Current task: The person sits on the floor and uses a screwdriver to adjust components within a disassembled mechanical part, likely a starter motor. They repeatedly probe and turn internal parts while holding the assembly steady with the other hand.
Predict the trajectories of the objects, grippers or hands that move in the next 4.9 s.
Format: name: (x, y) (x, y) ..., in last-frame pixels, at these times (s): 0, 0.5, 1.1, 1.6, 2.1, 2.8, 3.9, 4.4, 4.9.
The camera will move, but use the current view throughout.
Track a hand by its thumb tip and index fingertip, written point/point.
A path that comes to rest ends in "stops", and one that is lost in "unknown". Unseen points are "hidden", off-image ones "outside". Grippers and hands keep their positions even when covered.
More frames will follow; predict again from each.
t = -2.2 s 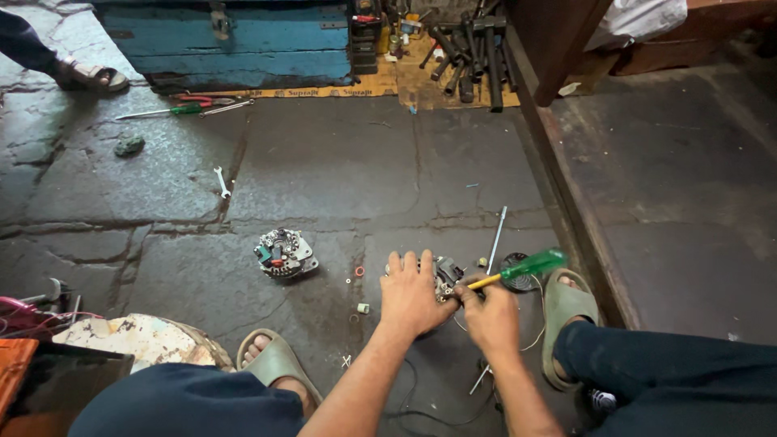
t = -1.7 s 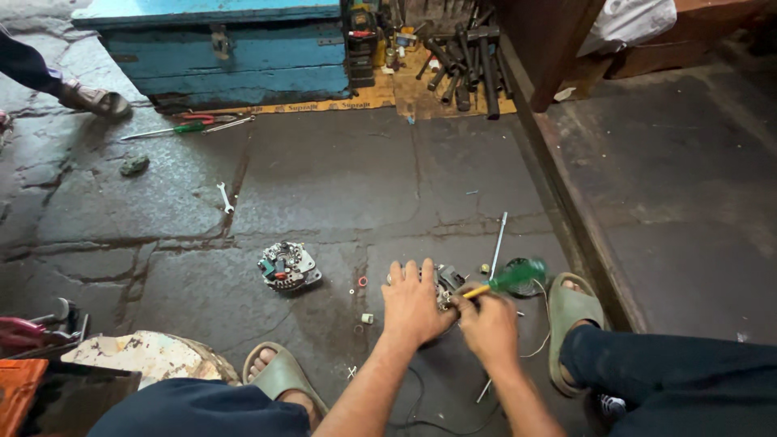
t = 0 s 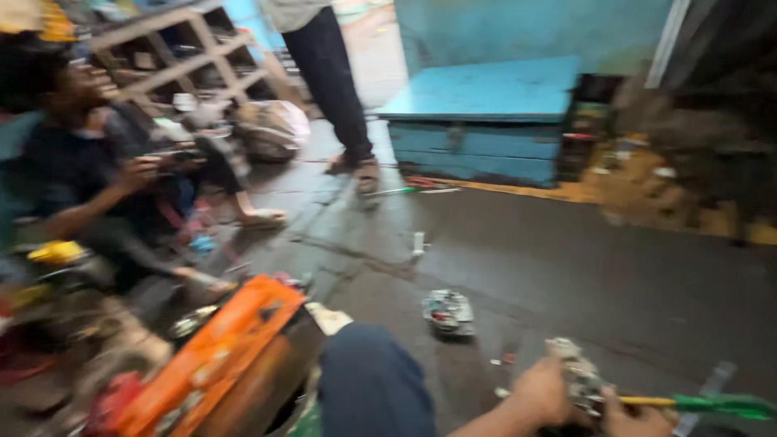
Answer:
green-handled screwdriver with yellow shaft: (680, 404) hidden hidden (706, 415) (686, 414) (643, 394) (645, 386) (630, 370) (630, 370)
open silver alternator with bare rectifier plate: (579, 379) hidden hidden (587, 400) (584, 397) stops

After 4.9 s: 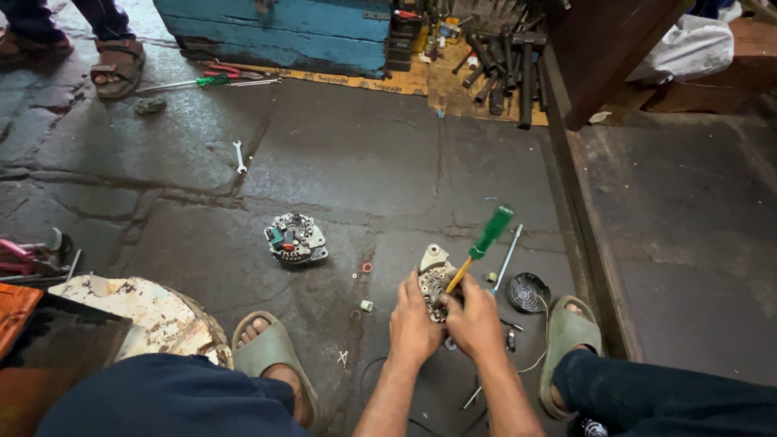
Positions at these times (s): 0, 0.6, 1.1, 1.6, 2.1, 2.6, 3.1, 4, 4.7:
green-handled screwdriver with yellow shaft: (474, 255) (471, 255) (478, 257) (488, 268) (494, 269) (497, 270) (490, 267) stops
left hand: (442, 306)/(411, 268) (441, 307)/(411, 270) (444, 311)/(411, 270) (451, 313)/(411, 269) (448, 311)/(410, 269) (449, 316)/(409, 270) stops

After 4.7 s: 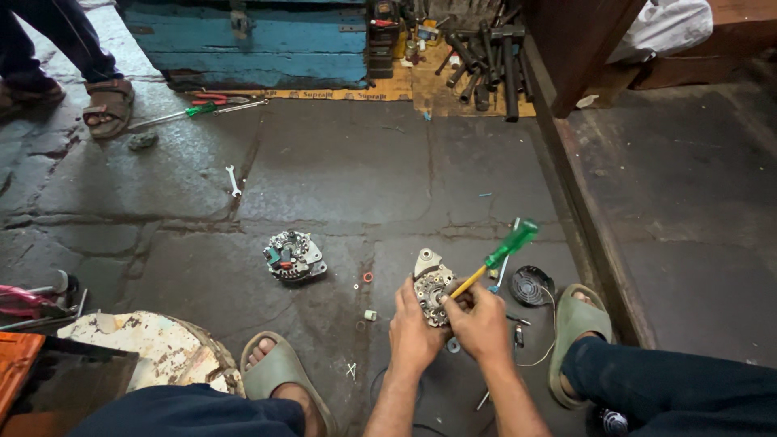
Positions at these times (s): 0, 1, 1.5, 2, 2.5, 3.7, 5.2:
green-handled screwdriver with yellow shaft: (489, 263) (482, 252) (460, 251) (460, 248) (458, 245) (509, 258) (538, 276)
open silver alternator with bare rectifier plate: (432, 290) (428, 280) (410, 280) (408, 271) (408, 273) (424, 284) (432, 285)
left hand: (452, 321)/(407, 275) (447, 318)/(402, 268) (429, 309)/(396, 267) (432, 302)/(402, 262) (427, 297)/(398, 261) (449, 319)/(396, 267) (397, 293)/(380, 223)
right hand: (444, 299)/(452, 289) (440, 292)/(448, 283) (435, 293)/(440, 276) (438, 287)/(444, 273) (431, 286)/(438, 271) (447, 282)/(454, 274) (468, 281)/(475, 272)

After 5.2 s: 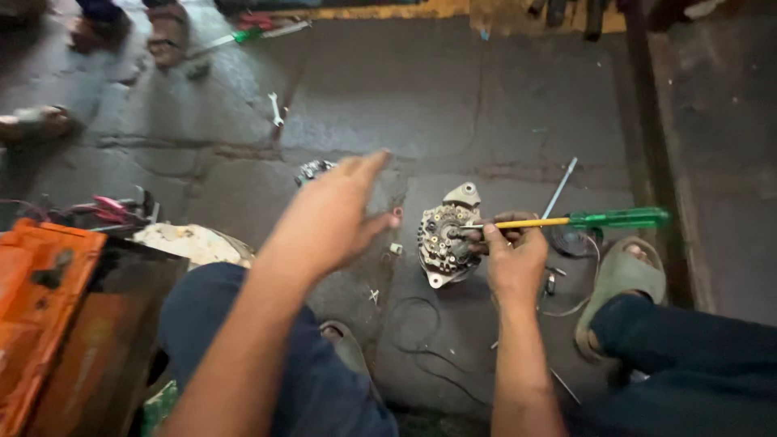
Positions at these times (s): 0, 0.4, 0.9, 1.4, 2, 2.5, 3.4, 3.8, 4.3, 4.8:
green-handled screwdriver with yellow shaft: (568, 221) (564, 180) (588, 172) (589, 229) (569, 194) (537, 252) (476, 271) stops
open silver alternator with bare rectifier plate: (449, 239) (449, 239) (449, 239) (449, 239) (449, 239) (448, 220) stops
left hand: (393, 221)/(381, 145) (421, 252)/(402, 170) (401, 219)/(383, 153) (405, 203)/(377, 145) (406, 203)/(383, 137) (448, 261)/(415, 188) (458, 244)/(428, 185) (452, 247)/(434, 186) (448, 256)/(435, 187) (454, 250)/(435, 186)
right hand: (487, 220)/(497, 212) (482, 209)/(491, 198) (594, 173)/(579, 170) (585, 214)/(571, 224) (525, 182)/(508, 192) (478, 230)/(470, 224) (439, 243)/(442, 230) stops

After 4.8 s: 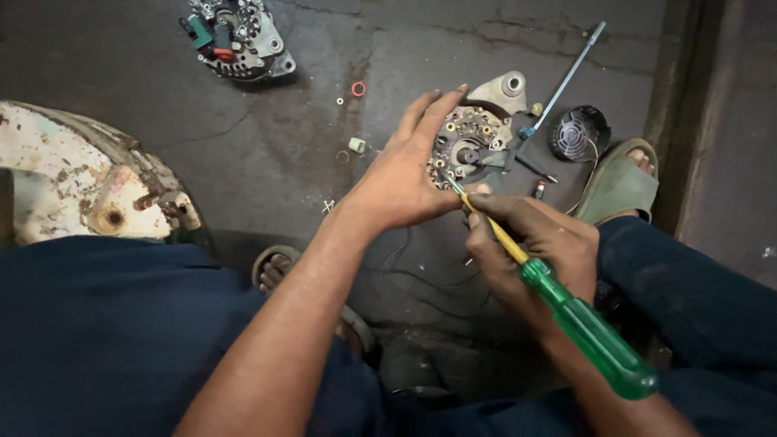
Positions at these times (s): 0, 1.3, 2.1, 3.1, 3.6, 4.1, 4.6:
green-handled screwdriver with yellow shaft: (532, 268) (544, 262) stops

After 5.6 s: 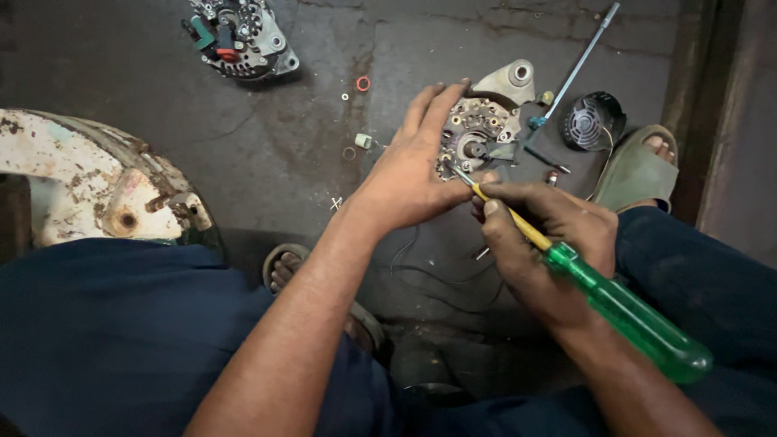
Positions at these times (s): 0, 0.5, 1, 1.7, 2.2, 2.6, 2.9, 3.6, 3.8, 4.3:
green-handled screwdriver with yellow shaft: (559, 255) (556, 253) (551, 257) (554, 256) (556, 253) (545, 255) (548, 255) (564, 242) (572, 239) (551, 251)

